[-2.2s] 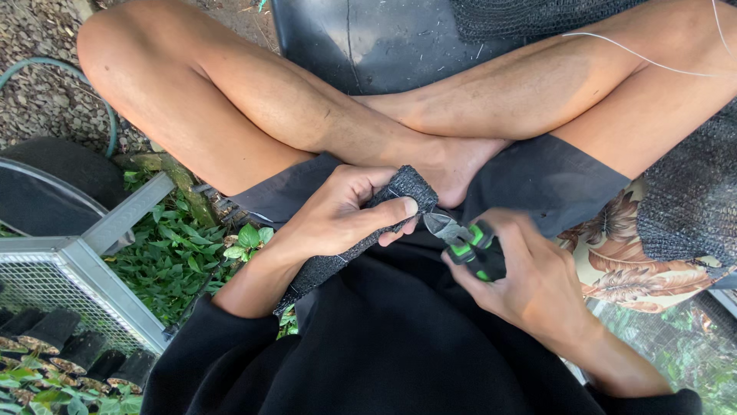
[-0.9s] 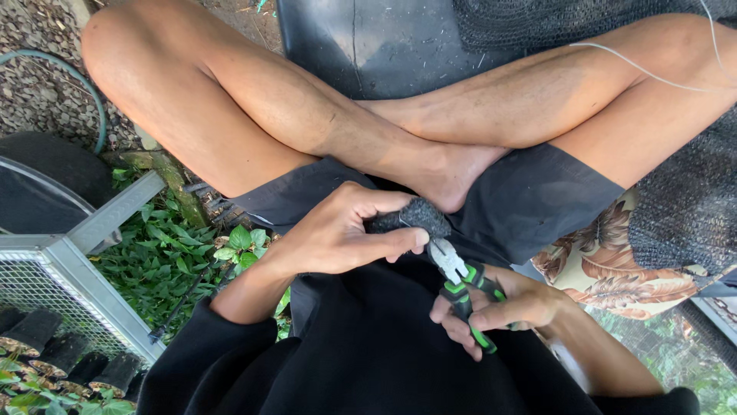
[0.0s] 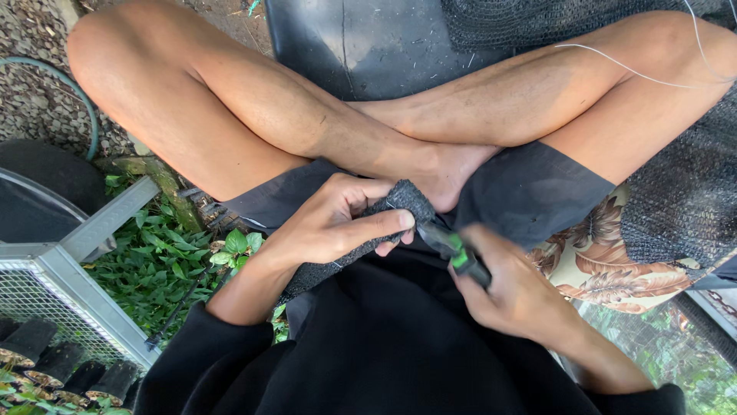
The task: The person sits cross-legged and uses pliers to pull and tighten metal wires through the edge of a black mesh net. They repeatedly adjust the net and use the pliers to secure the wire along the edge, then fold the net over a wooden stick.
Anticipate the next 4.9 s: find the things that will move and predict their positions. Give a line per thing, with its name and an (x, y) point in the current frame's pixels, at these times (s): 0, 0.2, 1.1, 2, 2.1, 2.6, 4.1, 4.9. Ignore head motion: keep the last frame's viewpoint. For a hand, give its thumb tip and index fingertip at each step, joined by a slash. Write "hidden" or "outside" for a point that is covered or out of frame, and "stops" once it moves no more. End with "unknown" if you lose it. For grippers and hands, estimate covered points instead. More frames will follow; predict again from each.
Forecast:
green and black pliers: (457, 251) (455, 251) (462, 249) (453, 267) (457, 262) (439, 270) (435, 274) (587, 206)
stick wrapped in black mesh: (351, 244) (348, 240) (350, 245) (348, 247) (346, 245) (349, 258) (352, 263) (348, 250)
left hand: (408, 220)/(413, 230) (407, 211)/(408, 225) (409, 216)/(412, 228) (408, 212)/(409, 227) (400, 209)/(406, 222) (397, 207)/(430, 221) (413, 225)/(439, 238) (398, 197)/(408, 212)
right hand: (455, 273)/(450, 247) (450, 285)/(457, 236) (455, 264)/(468, 235) (443, 304)/(430, 284) (455, 294)/(432, 267) (446, 298)/(418, 276) (448, 297)/(400, 285) (545, 197)/(528, 191)

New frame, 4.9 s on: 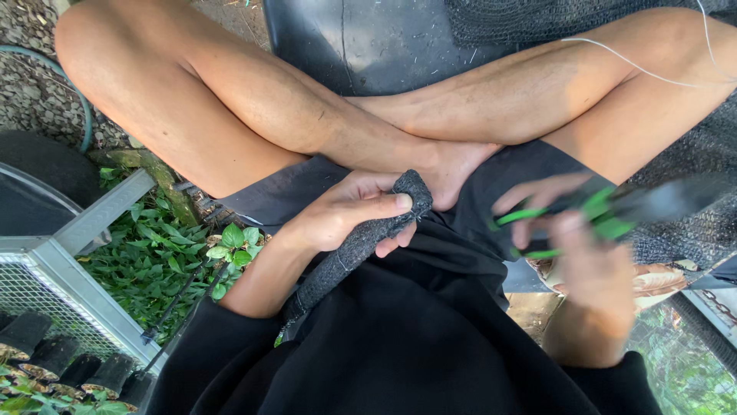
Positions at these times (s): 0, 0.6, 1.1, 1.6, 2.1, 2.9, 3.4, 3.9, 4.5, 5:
green and black pliers: (599, 213) (453, 255) (457, 240) (508, 295) (455, 151) outside stops
stick wrapped in black mesh: (351, 251) (357, 264) (353, 268) (358, 254) (220, 208) (375, 40) (438, 58) (314, 115) (133, 268) hidden
left hand: (405, 198)/(414, 214) (421, 219)/(455, 208) (424, 226)/(455, 205) (419, 191)/(434, 210) (178, 100)/(230, 106) (203, 191)/(171, 167) (89, 150)/(2, 132) (219, 13)/outside (85, 266)/(93, 254) (115, 175)/(97, 181)
right hand: (558, 203)/(539, 196) (435, 270)/(446, 249) (437, 254)/(454, 241) (469, 308)/(473, 273) (430, 166)/(441, 178) (382, 164)/(381, 153) (424, 161)/(436, 156) (410, 241)/(357, 212) (416, 146)/(396, 146) (425, 137)/(405, 134)

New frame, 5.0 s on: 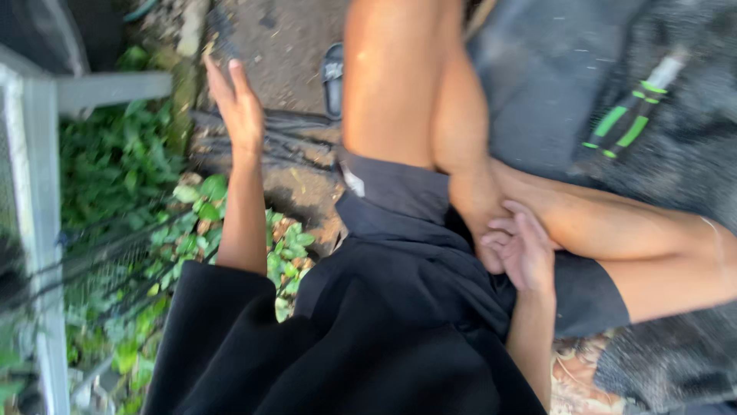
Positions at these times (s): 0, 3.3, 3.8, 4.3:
left hand: (235, 61)/(203, 52) (685, 64)/(660, 48) (657, 41)/(634, 25) (601, 26)/(590, 10)
right hand: (525, 216)/(506, 201) outside outside outside

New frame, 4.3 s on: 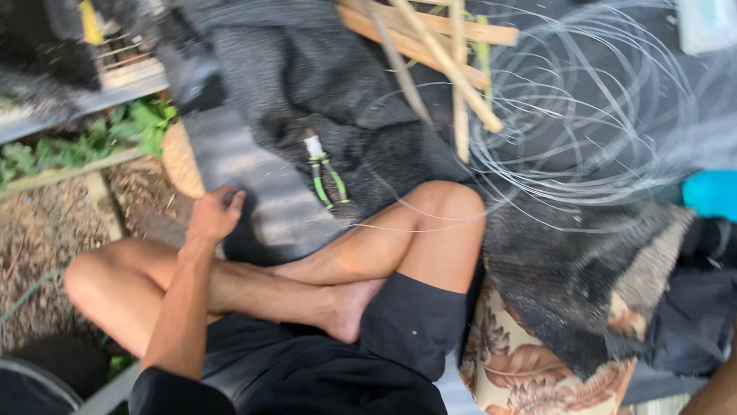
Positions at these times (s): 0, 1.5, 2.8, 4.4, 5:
black mesh net sheet: (564, 277) (564, 277) (564, 277) outside (476, 233)
left hand: (242, 194)/(238, 191) (300, 227)/(300, 224) (145, 290)/(139, 282) (251, 222)/(253, 211) (298, 273)/(284, 228)
right hand: (715, 299)/(714, 298) (416, 244)/(412, 241) (347, 262)/(356, 253) outside unknown

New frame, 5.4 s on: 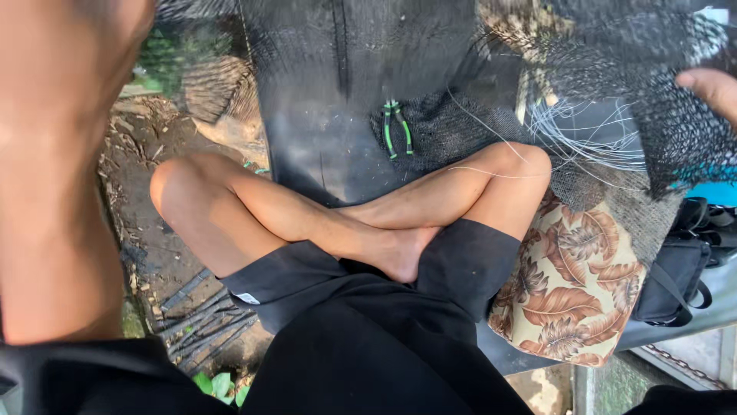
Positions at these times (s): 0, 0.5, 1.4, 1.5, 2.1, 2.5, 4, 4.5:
black mesh net sheet: (403, 63) (332, 176) (404, 256) stops
large crumpled black mesh net: (449, 121) (449, 121) (449, 121) (438, 37) (457, 51) (466, 57) (400, 32) (393, 39)
thin grey wooden slat: (501, 31) (501, 31) (501, 31) (501, 31) (501, 31) (501, 31) outside outside
right hand: (675, 150)/(668, 134) (480, 245)/(474, 223) (506, 264)/(527, 248) (500, 261)/(519, 245) (493, 243)/(505, 230) (492, 236)/(500, 224) (494, 28)/(486, 25) (504, 11)/(513, 6)

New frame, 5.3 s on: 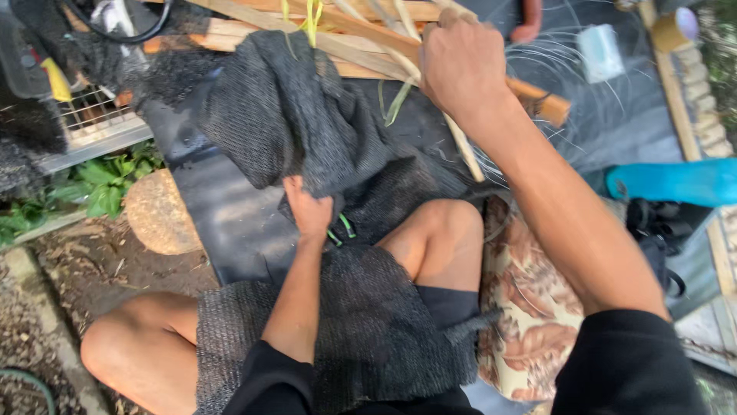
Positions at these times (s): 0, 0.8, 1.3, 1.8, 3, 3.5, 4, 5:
black mesh net sheet: (357, 334) (357, 334) (357, 334) (357, 334) (357, 334) (319, 351) (298, 289) (300, 320)
large crumpled black mesh net: (299, 115) (369, 227) stops
flat orange-tan wooden stick: (403, 48) (412, 259) hidden hidden (469, 241) (436, 263) (446, 216) (378, 359)
left hand: (324, 191)/(313, 173) (439, 196)/(432, 194) (380, 186)/(368, 184) (386, 182)/(365, 180) (227, 374)/(185, 374) (195, 373)/(182, 381) (215, 345)/(197, 340) outside
right hand: (433, 53)/(445, 49) (682, 293)/(681, 281) outside outside (498, 328)/(508, 322) (471, 351)/(496, 337) (499, 273)/(517, 276) (466, 381)/(484, 355)

